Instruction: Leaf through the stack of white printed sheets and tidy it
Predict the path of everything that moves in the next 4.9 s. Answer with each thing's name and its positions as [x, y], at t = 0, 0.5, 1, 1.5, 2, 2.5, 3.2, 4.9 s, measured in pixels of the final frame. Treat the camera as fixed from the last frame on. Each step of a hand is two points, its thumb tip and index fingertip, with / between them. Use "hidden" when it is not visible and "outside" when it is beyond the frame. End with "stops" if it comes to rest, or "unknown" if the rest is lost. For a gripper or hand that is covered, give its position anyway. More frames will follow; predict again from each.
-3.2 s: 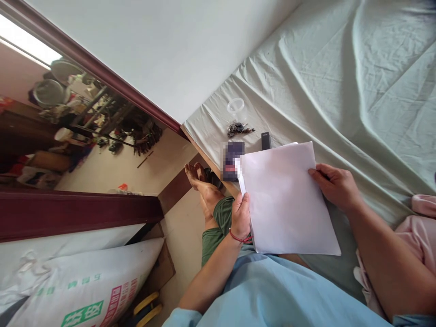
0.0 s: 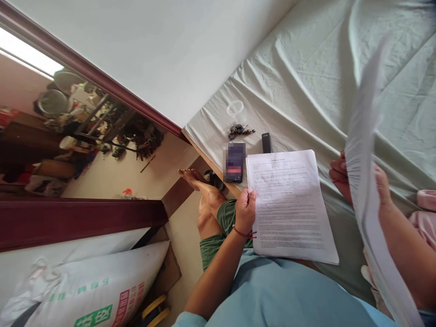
stack of white printed sheets: [290, 205] [293, 194] [292, 196] stops
left hand: [254, 191]/[254, 199] [254, 188]/[255, 191] [252, 189]/[254, 192] [249, 187]/[253, 192] [249, 188]/[252, 194] [248, 188]/[252, 195] [248, 187]/[252, 191] [250, 189]/[254, 189]

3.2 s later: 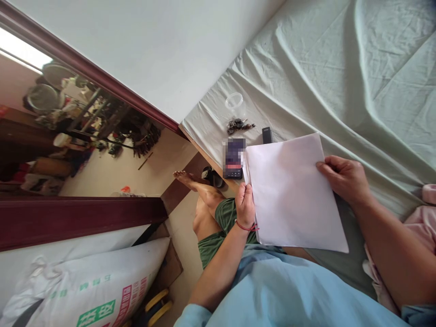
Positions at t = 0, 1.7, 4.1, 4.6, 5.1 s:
left hand: [249, 184]/[252, 188] [251, 186]/[255, 185] [253, 186]/[254, 184] [252, 186]/[254, 184] [258, 188]/[255, 181]

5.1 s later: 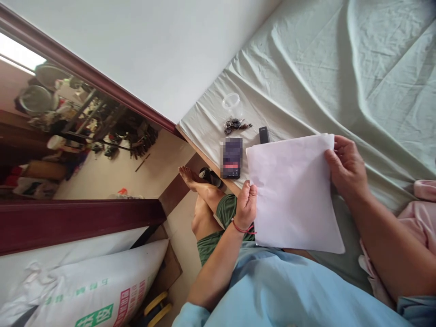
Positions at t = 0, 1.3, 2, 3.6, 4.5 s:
left hand: [255, 187]/[252, 180] [263, 175]/[264, 172] [255, 180]/[256, 175] [252, 182]/[253, 178] [255, 184]/[254, 183]

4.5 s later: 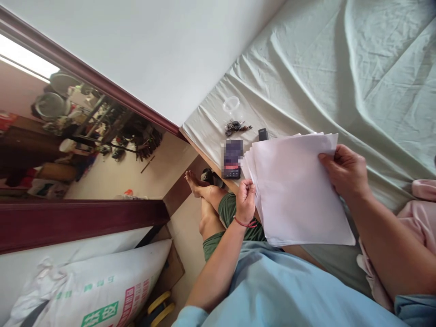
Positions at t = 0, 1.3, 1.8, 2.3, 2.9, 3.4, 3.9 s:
stack of white printed sheets: [298, 190] [300, 181] [296, 201] [294, 197] [300, 199] [299, 191] [297, 192]
right hand: [320, 156]/[320, 158] [337, 148]/[344, 142] [351, 146]/[341, 149] [330, 150]/[330, 146] [326, 155]/[335, 162] [321, 157]/[328, 164] [315, 159]/[317, 161]

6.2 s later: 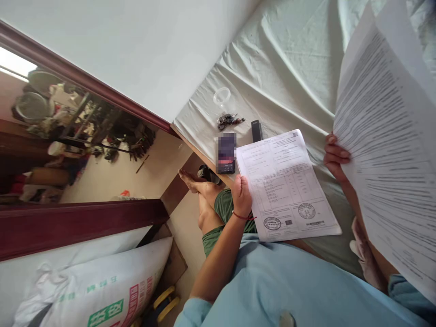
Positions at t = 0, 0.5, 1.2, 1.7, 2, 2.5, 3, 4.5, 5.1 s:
stack of white printed sheets: [285, 188] [285, 188] [286, 189] [290, 188] [296, 177] [294, 180] stops

